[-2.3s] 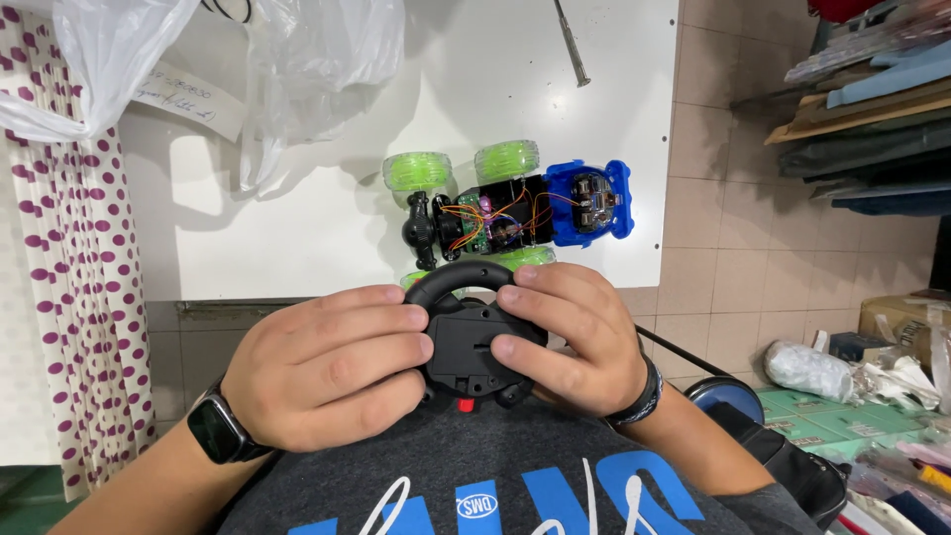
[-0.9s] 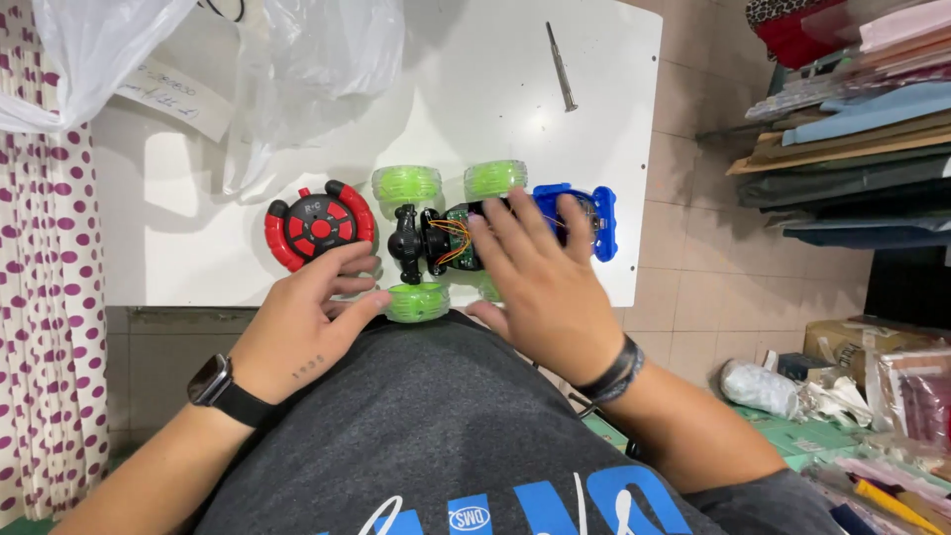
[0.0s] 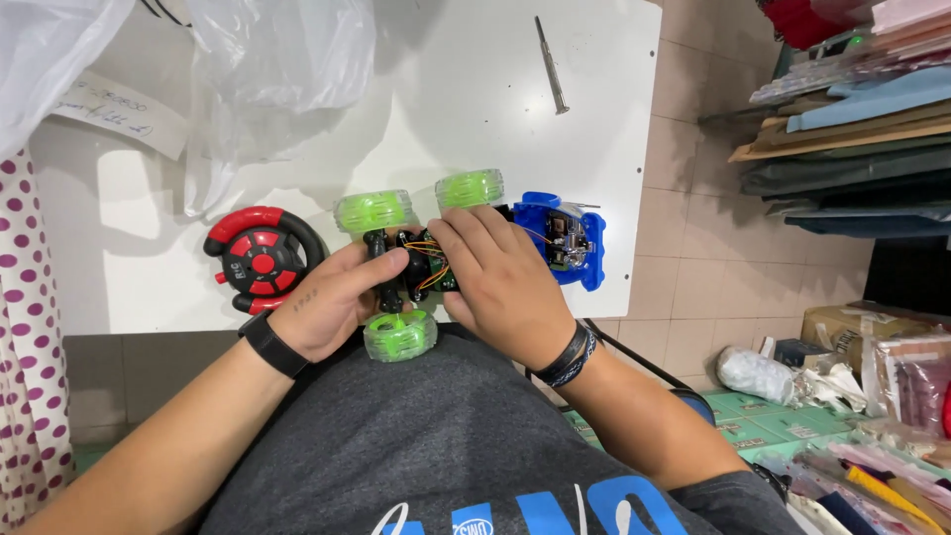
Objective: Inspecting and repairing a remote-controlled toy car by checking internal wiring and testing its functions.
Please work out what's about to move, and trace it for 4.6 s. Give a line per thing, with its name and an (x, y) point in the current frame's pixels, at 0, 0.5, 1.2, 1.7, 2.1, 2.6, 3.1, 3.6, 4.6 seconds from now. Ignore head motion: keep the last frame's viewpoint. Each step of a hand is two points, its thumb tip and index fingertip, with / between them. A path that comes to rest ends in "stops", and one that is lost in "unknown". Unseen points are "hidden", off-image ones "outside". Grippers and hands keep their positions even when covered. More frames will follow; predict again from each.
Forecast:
red and black steering-wheel remote control: (264, 262) (264, 262) (264, 262) (264, 262) (264, 257) (286, 258) (285, 263) (368, 347) (448, 358)
left hand: (407, 243)/(428, 249) (421, 248)/(437, 236) (408, 231)/(432, 241) (378, 286)/(365, 248) (302, 278)/(216, 179) (264, 265)/(231, 218) (319, 288)/(255, 217) (348, 358)/(364, 292) (413, 392)/(444, 345)
right hand: (453, 280)/(430, 218) (447, 293)/(423, 221) (439, 296)/(419, 221) (445, 283)/(422, 215) (430, 307)/(433, 250) (413, 323)/(415, 284) (398, 325)/(398, 285) (432, 388)/(423, 289) (462, 419)/(464, 358)

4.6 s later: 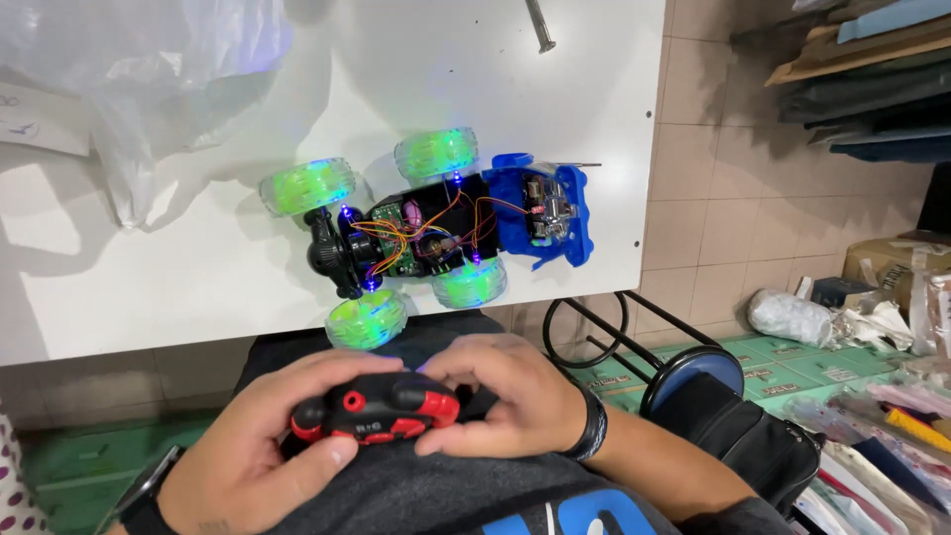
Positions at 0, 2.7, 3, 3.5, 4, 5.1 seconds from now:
red and black steering-wheel remote control: (374, 410) (225, 382) (205, 350) (218, 327) (221, 308) (214, 311)
left hand: (352, 437)/(398, 367) (177, 378)/(212, 337) (188, 350)/(211, 312) (193, 331)/(200, 289) (201, 324)/(198, 274) (189, 320)/(196, 277)
right hand: (422, 452)/(423, 380) (451, 294)/(493, 318) (457, 321)/(445, 295) (460, 322)/(447, 307) (466, 327)/(488, 333) (468, 325)/(484, 337)

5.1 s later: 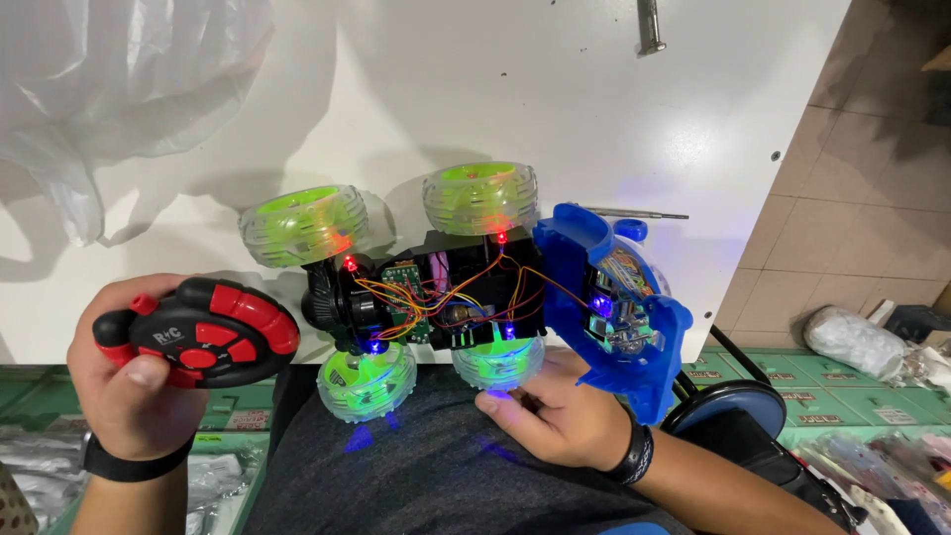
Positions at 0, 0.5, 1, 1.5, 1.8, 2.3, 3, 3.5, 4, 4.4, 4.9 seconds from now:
red and black steering-wheel remote control: (198, 334) (194, 336) (192, 339) (192, 335) (189, 335) (177, 312) (175, 324) (177, 319) (168, 297) (184, 312) (195, 291)
left hand: (157, 361)/(181, 289) (155, 363)/(175, 289) (156, 364)/(186, 289) (151, 363)/(174, 286) (142, 370)/(172, 287) (170, 356)/(146, 267) (159, 366)/(148, 276) (160, 360)/(144, 276) (162, 340)/(184, 277) (155, 354)/(151, 272) (174, 332)/(157, 264)
right hand: (487, 399)/(505, 408) (485, 400)/(492, 401) (485, 400)/(495, 402) (485, 400)/(502, 406) (484, 402)/(493, 400) (475, 394)/(485, 394) (463, 387)/(472, 387) (454, 383)/(482, 401) (448, 384)/(456, 379) (442, 384)/(456, 400) (453, 386)/(500, 416)

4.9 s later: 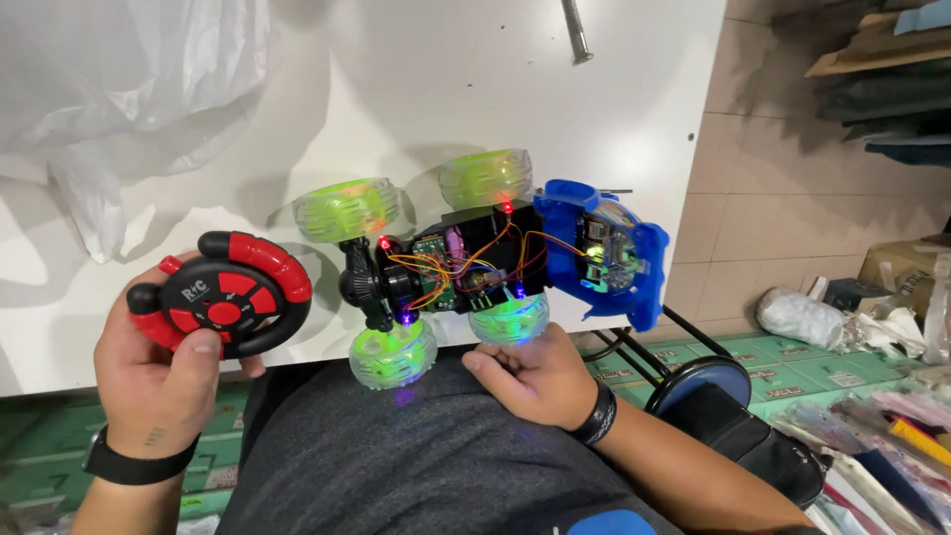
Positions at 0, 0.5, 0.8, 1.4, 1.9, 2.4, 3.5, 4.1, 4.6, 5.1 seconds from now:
red and black steering-wheel remote control: (223, 299) (157, 310) (93, 303) (220, 291) (205, 285) (233, 281) (236, 279) (229, 273) stops
left hand: (210, 335)/(184, 278) (129, 343)/(158, 322) (87, 329)/(76, 287) (217, 319)/(221, 311) (191, 317)/(200, 291) (214, 307)/(212, 264) (202, 295)/(198, 250) (393, 349)/(396, 326) (515, 320)/(494, 333) (526, 327)/(513, 306)
right hand: (470, 357)/(515, 381) (489, 369)/(505, 391) (535, 369)/(534, 381) (548, 372)/(548, 383) (549, 372)/(544, 382) (505, 375)/(507, 378) (506, 370)/(514, 382) (591, 356)/(626, 325) (532, 348)/(548, 310) (541, 342)/(544, 312)

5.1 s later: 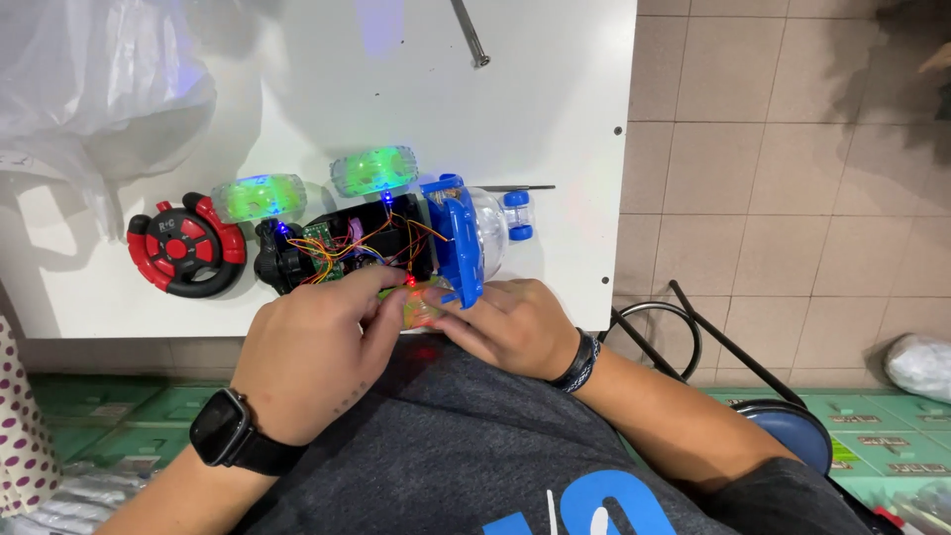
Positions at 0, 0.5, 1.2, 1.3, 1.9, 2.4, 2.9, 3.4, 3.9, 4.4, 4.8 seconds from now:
toy car with green wheels and opened blue shell: (377, 247) (378, 244) (379, 240) (381, 240) (383, 241) (382, 244) (380, 247) (400, 251) (396, 260) (399, 273) (408, 282)
left hand: (398, 301)/(399, 284) (374, 269)/(370, 220) (384, 273)/(364, 230) (388, 274)/(363, 225) (391, 275)/(362, 235) (386, 278)/(361, 234) (359, 325)/(320, 193) (354, 288)/(337, 193) (351, 284)/(334, 198) (347, 258)/(349, 206) (344, 251)/(351, 207)
right hand: (438, 324)/(431, 292) (438, 323)/(433, 292) (438, 322)/(434, 293) (438, 319)/(444, 287) (436, 320)/(423, 283) (430, 323)/(425, 281) (442, 320)/(435, 286) (450, 322)/(475, 289) (452, 325)/(470, 303) (481, 313)/(470, 273) (492, 363)/(491, 320)

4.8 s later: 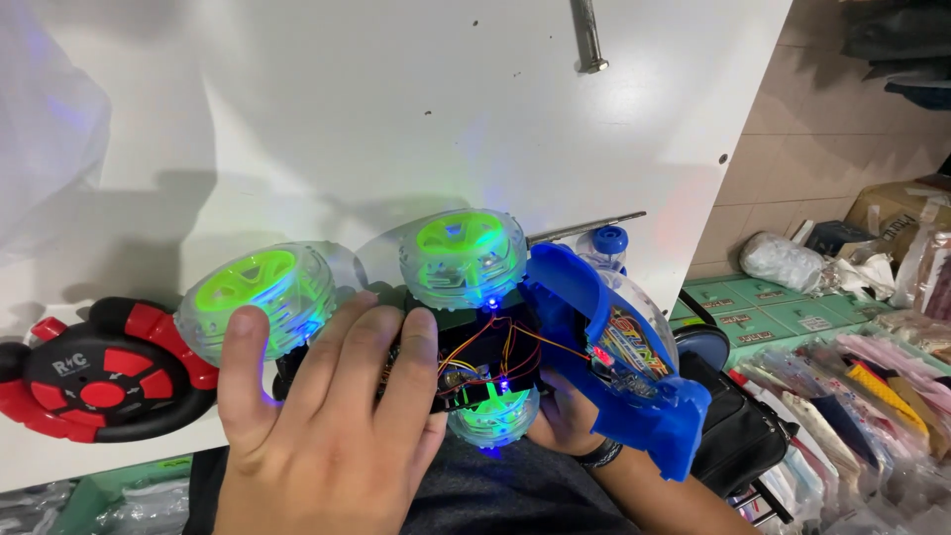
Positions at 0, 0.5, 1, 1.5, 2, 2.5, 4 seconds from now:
toy car with green wheels and opened blue shell: (458, 357) (461, 372) (470, 377) (485, 366) (465, 348) (441, 340) (437, 348)
left hand: (419, 385)/(419, 321) (426, 409)/(415, 351) (382, 395)/(423, 360) (382, 380)/(410, 358) (368, 387)/(422, 359) (437, 429)/(449, 384) (432, 430)/(432, 419)
right hand: (527, 396)/(524, 352) (500, 403)/(527, 380) (524, 401)/(536, 365) (541, 382)/(533, 340) (501, 404)/(558, 357) (471, 398)/(513, 366) (550, 422)/(560, 389)

